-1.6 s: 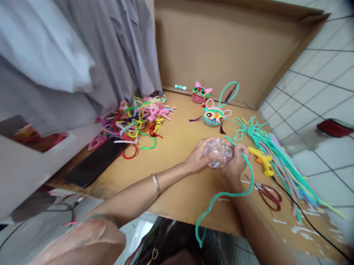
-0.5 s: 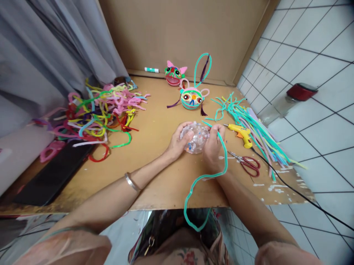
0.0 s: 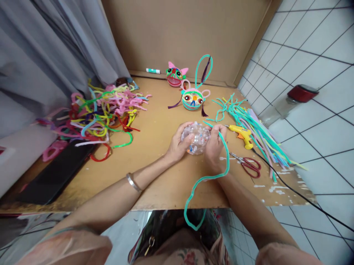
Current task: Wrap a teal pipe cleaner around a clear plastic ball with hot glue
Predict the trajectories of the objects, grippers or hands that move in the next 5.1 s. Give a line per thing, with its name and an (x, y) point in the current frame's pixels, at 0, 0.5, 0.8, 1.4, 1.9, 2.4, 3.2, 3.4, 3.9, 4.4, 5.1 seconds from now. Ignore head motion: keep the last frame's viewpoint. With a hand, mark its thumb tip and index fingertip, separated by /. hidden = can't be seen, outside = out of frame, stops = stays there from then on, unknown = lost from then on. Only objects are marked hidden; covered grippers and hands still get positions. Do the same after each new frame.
long teal pipe cleaner: (206, 177) (207, 179) (207, 179) (207, 179) (207, 178) (208, 178) (208, 177) (207, 177) (206, 177) (210, 178) (228, 181)
left hand: (193, 135)/(192, 125) (198, 142)/(195, 124) (202, 148)/(197, 124) (203, 149)/(194, 127) (200, 147)/(195, 125) (202, 150)/(196, 123) (202, 152)/(195, 124) (201, 152)/(195, 124) (203, 151)/(195, 124) (202, 149)/(195, 123) (199, 144)/(192, 121)
right hand: (217, 126)/(213, 130) (220, 125)/(216, 129) (220, 126)/(216, 130) (216, 126)/(212, 131) (216, 126)/(212, 130) (215, 126)/(211, 131) (214, 126)/(211, 130) (215, 126)/(211, 130) (214, 126)/(210, 131) (214, 126)/(211, 130) (206, 129)/(205, 133)

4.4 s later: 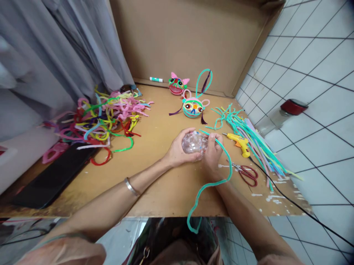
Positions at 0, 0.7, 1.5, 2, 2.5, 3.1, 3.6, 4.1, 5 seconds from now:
clear plastic ball: (195, 144) (192, 141) (190, 142) (189, 143) (189, 143) (189, 142) (189, 136) (186, 137) (187, 138)
long teal pipe cleaner: (208, 185) (226, 188) (210, 193) (197, 198) (197, 196) (201, 192) (178, 184) (158, 182) hidden
left hand: (201, 156)/(194, 131) (198, 151)/(192, 129) (198, 151)/(193, 132) (197, 152)/(194, 133) (197, 151)/(195, 132) (196, 151)/(195, 135) (187, 132)/(181, 126) (181, 126)/(183, 128) unknown
right hand: (213, 134)/(210, 138) (205, 137)/(204, 141) (199, 140)/(197, 144) (196, 142)/(193, 145) (196, 142)/(193, 145) (196, 140)/(195, 143) (193, 140)/(198, 125) (187, 145)/(190, 125) (188, 146)/(190, 128)

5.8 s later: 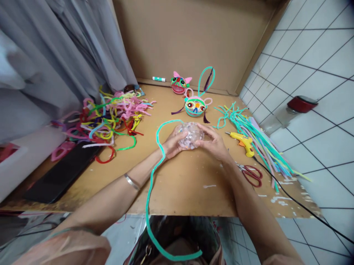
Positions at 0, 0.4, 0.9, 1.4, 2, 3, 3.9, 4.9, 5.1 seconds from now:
clear plastic ball: (190, 135) (190, 134) (188, 135) (188, 135) (191, 138) (194, 139) (195, 143) (192, 144) (191, 144)
long teal pipe cleaner: (150, 184) (148, 184) (147, 188) (148, 185) (157, 179) (155, 187) (163, 191) stops
left hand: (190, 133)/(190, 125) (192, 137)/(187, 124) (190, 136)/(184, 124) (188, 131)/(184, 123) (194, 150)/(188, 126) (195, 155)/(192, 129) (196, 160)/(196, 136) stops
right hand: (194, 143)/(195, 125) (195, 144)/(196, 125) (193, 142)/(195, 125) (194, 140)/(196, 124) (196, 147)/(200, 132) (197, 148)/(200, 129) (195, 155)/(203, 132) (196, 148)/(195, 139) (199, 146)/(195, 143)

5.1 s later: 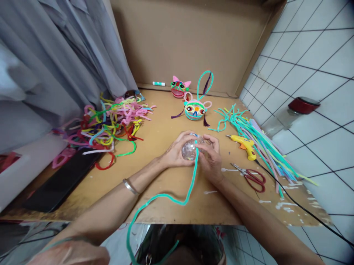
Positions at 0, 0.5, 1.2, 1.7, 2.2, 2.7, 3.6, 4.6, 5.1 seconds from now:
long teal pipe cleaner: (163, 196) (164, 195) (164, 197) (161, 197) (150, 191) (149, 192) (151, 191) (176, 187) (174, 183)
left hand: (196, 163)/(198, 139) (197, 163)/(194, 136) (197, 164)/(197, 139) (197, 164)/(198, 140) (194, 155)/(189, 132) (195, 154)/(191, 132) (196, 155)/(192, 132) (197, 161)/(193, 132) (199, 160)/(192, 131)
right hand: (198, 151)/(194, 147) (198, 150)/(193, 146) (199, 149)/(194, 146) (199, 149)/(194, 147) (203, 147)/(203, 130) (197, 147)/(199, 132) (197, 150)/(201, 133) (211, 149)/(205, 139) (198, 147)/(202, 133)

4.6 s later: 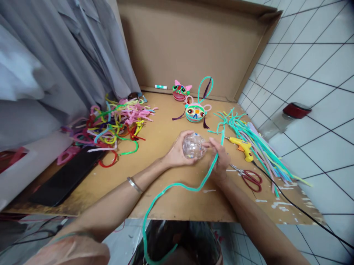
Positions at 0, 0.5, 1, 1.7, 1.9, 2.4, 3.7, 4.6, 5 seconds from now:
left hand: (197, 161)/(193, 133) (199, 159)/(192, 132) (199, 161)/(194, 131) (200, 161)/(194, 132) (200, 161)/(193, 132) (194, 147)/(193, 135) (191, 144)/(188, 137) (198, 151)/(194, 132) (194, 144)/(193, 131)
right hand: (211, 149)/(205, 140) (198, 147)/(202, 134) (200, 146)/(203, 133) (198, 147)/(203, 133) (200, 147)/(202, 133) (205, 145)/(204, 133) (199, 150)/(201, 135) (203, 145)/(204, 131) (203, 146)/(204, 131)

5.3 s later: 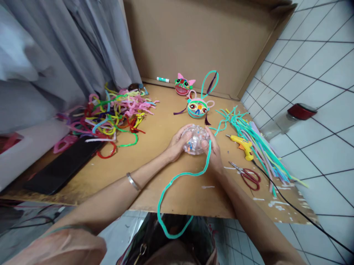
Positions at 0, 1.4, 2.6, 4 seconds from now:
long teal pipe cleaner: (174, 179) (171, 177) (168, 182) (181, 180)
left hand: (191, 132)/(193, 126) (197, 141)/(196, 133) (192, 131)/(198, 134) (202, 155)/(194, 124)
right hand: (201, 141)/(202, 129) (205, 138)/(205, 129) (200, 137)/(202, 127) (195, 150)/(206, 126)

